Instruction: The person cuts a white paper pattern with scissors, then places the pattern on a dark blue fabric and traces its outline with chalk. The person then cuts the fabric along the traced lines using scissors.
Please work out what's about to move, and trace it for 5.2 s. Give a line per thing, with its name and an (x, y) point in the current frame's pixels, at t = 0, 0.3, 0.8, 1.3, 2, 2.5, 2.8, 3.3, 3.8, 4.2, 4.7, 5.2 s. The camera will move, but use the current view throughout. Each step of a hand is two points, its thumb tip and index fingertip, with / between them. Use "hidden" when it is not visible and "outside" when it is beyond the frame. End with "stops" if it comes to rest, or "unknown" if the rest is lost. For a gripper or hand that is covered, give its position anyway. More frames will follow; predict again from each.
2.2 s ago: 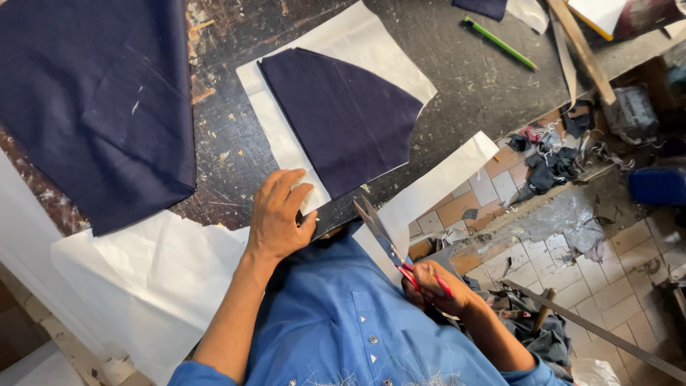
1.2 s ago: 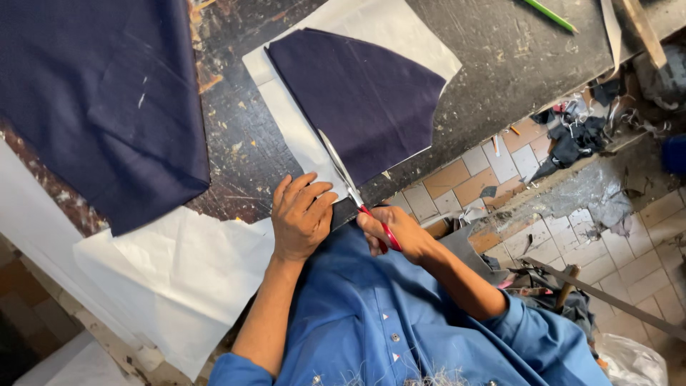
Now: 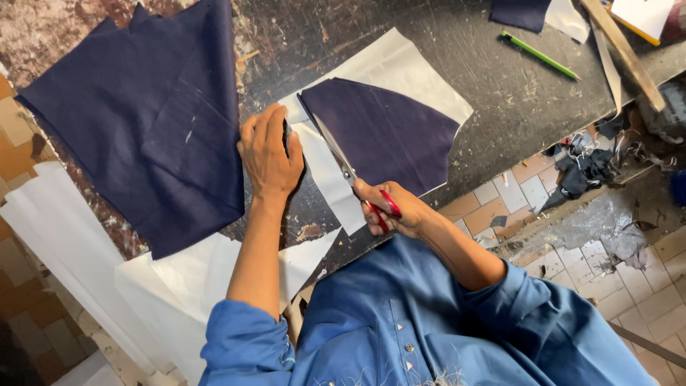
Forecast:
red-handled scissors: (352, 177) (347, 176) (341, 178) (340, 160) (324, 155) (460, 146) (542, 68) (549, 54) (541, 52) (538, 61) (552, 33) (552, 33)
white paper pattern: (391, 75) (387, 66) (377, 56) (386, 35) (355, 24) (456, 28) (457, 29) (482, 39) (482, 39) (381, 100) (358, 108) (355, 121)
small navy fabric piece with curved edge: (384, 134) (384, 134) (384, 134) (384, 134) (384, 134) (398, 135) (390, 134) (394, 126) outside outside stops
white paper strip: (325, 177) (318, 170) (304, 172) (314, 169) (300, 167) (357, 157) (357, 157) (357, 157) (357, 157) (357, 157) (260, 215) (253, 217)
left hand: (293, 136)/(283, 111) (292, 134)/(285, 113) (279, 101)/(274, 99) (296, 116)/(291, 108) (276, 117)/(280, 111) (377, 121)/(380, 86) (397, 114)/(393, 69) (394, 105)/(374, 99) outside (405, 107)/(384, 69) (256, 154)/(223, 144) (324, 94)/(293, 49)
right hand: (355, 179)/(373, 211) (341, 180)/(359, 205) (350, 178)/(365, 219) (341, 171)/(362, 198) (320, 167)/(338, 190) (443, 169)/(456, 176) (534, 103)/(547, 86) (505, 114)/(510, 95) (528, 101)/(540, 77) (525, 101)/(536, 76) (438, 116)/(440, 86) (455, 104)/(469, 72)

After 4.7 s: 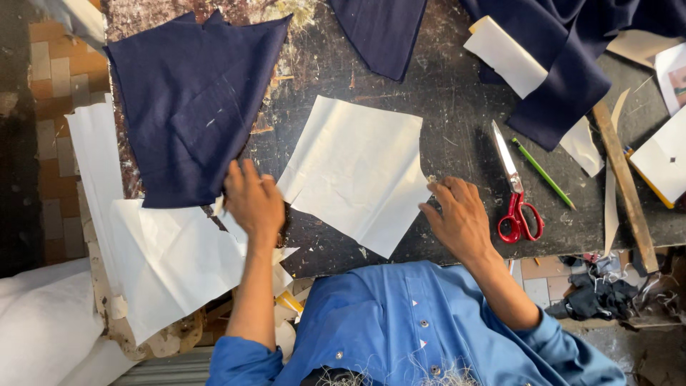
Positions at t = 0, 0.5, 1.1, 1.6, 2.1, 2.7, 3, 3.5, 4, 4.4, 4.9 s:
red-handled scissors: (516, 186) (516, 186) (525, 194) (437, 253) (417, 237) (416, 228) (419, 227) (414, 215) (416, 212) (411, 207) (458, 190)
white paper pattern: (357, 174) (358, 183) (333, 138) (328, 146) (327, 146) (327, 146) (327, 146) (327, 146) (327, 146) (327, 146) (341, 183)
left hand: (266, 176)/(245, 159) (340, 152)/(330, 111) (347, 198)/(345, 178) (366, 193)/(363, 189) (371, 210)/(372, 177) (377, 215)/(374, 175) (378, 214)/(374, 175) (379, 213)/(374, 172) (376, 212)/(369, 170) (375, 215)/(372, 177) (339, 248)/(342, 242)
right hand: (421, 207)/(430, 183) (440, 203)/(459, 182) (517, 230)/(537, 226) (455, 276)/(447, 292) (421, 256)/(429, 275) (425, 251)/(429, 271) (417, 248)/(434, 268) (413, 232)/(431, 255) (416, 230)/(427, 252) (408, 219)/(416, 241) (455, 223)/(474, 207)

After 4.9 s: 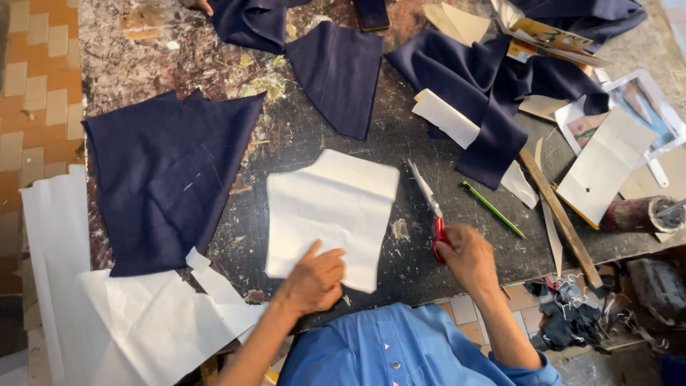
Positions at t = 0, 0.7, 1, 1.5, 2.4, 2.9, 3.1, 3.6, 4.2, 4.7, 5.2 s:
white paper pattern: (330, 220) (308, 209) (315, 217) (313, 221) (291, 215) (290, 222) stops
green pencil: (493, 209) (493, 209) (493, 209) (516, 215) (396, 244) (394, 198) (395, 199) (392, 199) stops
left hand: (337, 281)/(338, 274) (343, 228)/(328, 197) (347, 231)/(338, 197) (342, 241)/(341, 209) (301, 174)/(305, 154) (345, 216)/(344, 182) (345, 215)/(344, 178) (346, 218)/(344, 181) (345, 219)/(342, 182) (353, 240)/(341, 181) (353, 242)/(342, 183)
right hand: (438, 242)/(452, 225) (346, 264)/(352, 224) (462, 222)/(458, 207) (500, 223)/(506, 221) (378, 233)/(369, 224) (376, 192)/(375, 188) (378, 193)/(376, 190) (373, 192)/(372, 190) (373, 204)/(372, 205) (379, 219)/(377, 219) (377, 217)/(376, 217)

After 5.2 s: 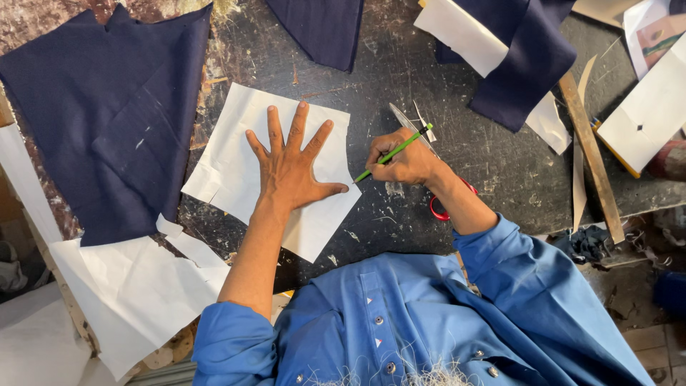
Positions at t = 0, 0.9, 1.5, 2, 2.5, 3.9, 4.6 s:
red-handled scissors: (430, 163) (430, 163) (430, 163) (430, 163) (433, 160) (394, 228) (377, 222)
green pencil: (393, 152) (390, 150) (390, 147) (480, 120) stops
left hand: (346, 198)/(331, 126) (347, 199)/(335, 126) (350, 200)/(336, 129) (346, 224)/(333, 178) (344, 207)/(333, 189) (353, 207)/(336, 192) (340, 203)/(335, 203)
right hand: (373, 170)/(373, 169) (369, 160)/(369, 157) (371, 151)/(370, 148) (446, 113)/(457, 140) (440, 200)/(464, 183) (396, 246)/(422, 257) (375, 239)/(393, 255)

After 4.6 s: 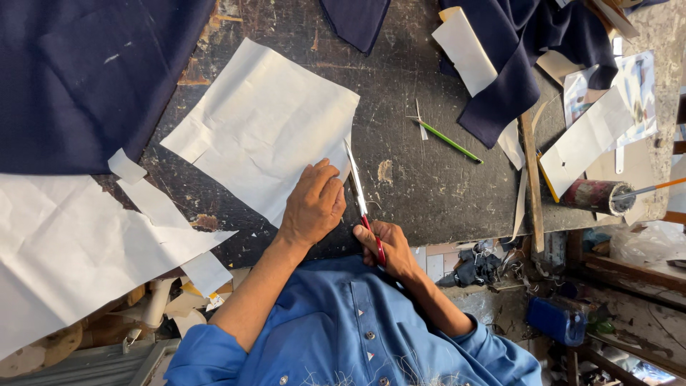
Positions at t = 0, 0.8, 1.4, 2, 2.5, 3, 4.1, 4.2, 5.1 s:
red-handled scissors: (363, 212) (350, 208) (346, 200) (348, 182) (393, 106) stops
white paper pattern: (265, 129) (271, 153) (274, 153) (277, 155) (288, 157) stops
left hand: (341, 187)/(338, 186) (343, 186)/(341, 180) (330, 182)/(331, 184) (323, 178)/(321, 184) (292, 154)/(310, 117) (338, 158)/(328, 115) (315, 138)/(305, 101) (315, 138)/(305, 101) (313, 134)/(304, 96)
right hand: (358, 228)/(367, 246) (343, 220)/(348, 242) (336, 208)/(337, 232) (340, 184)/(337, 209) (414, 166)/(428, 149) (406, 163)/(413, 134) (420, 134)/(429, 110) (418, 135)/(427, 111) (410, 132)/(419, 110)

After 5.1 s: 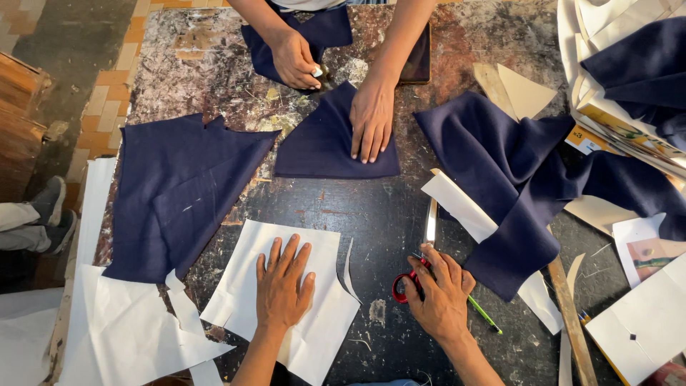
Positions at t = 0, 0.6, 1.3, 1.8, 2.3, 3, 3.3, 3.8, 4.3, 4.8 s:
green pencil: (480, 311) (480, 311) (480, 311) (480, 311) (480, 311) (457, 272) (476, 276) (460, 289) (420, 313) (384, 320)
left hand: (311, 275)/(306, 245) (311, 275)/(307, 246) (311, 277)/(306, 247) (310, 279)/(305, 249) (311, 279)/(309, 249) (324, 273)/(319, 245) (329, 270)/(323, 242) (338, 269)/(334, 240) (313, 269)/(309, 240) (312, 277)/(309, 245)
right hand: (406, 280)/(413, 259) (405, 281)/(411, 260) (404, 283)/(411, 261) (404, 284)/(409, 262) (406, 284)/(413, 262) (463, 293)/(467, 273) (487, 298)/(489, 276) (480, 314)/(482, 291) (404, 325)/(403, 324) (346, 327)/(355, 323)

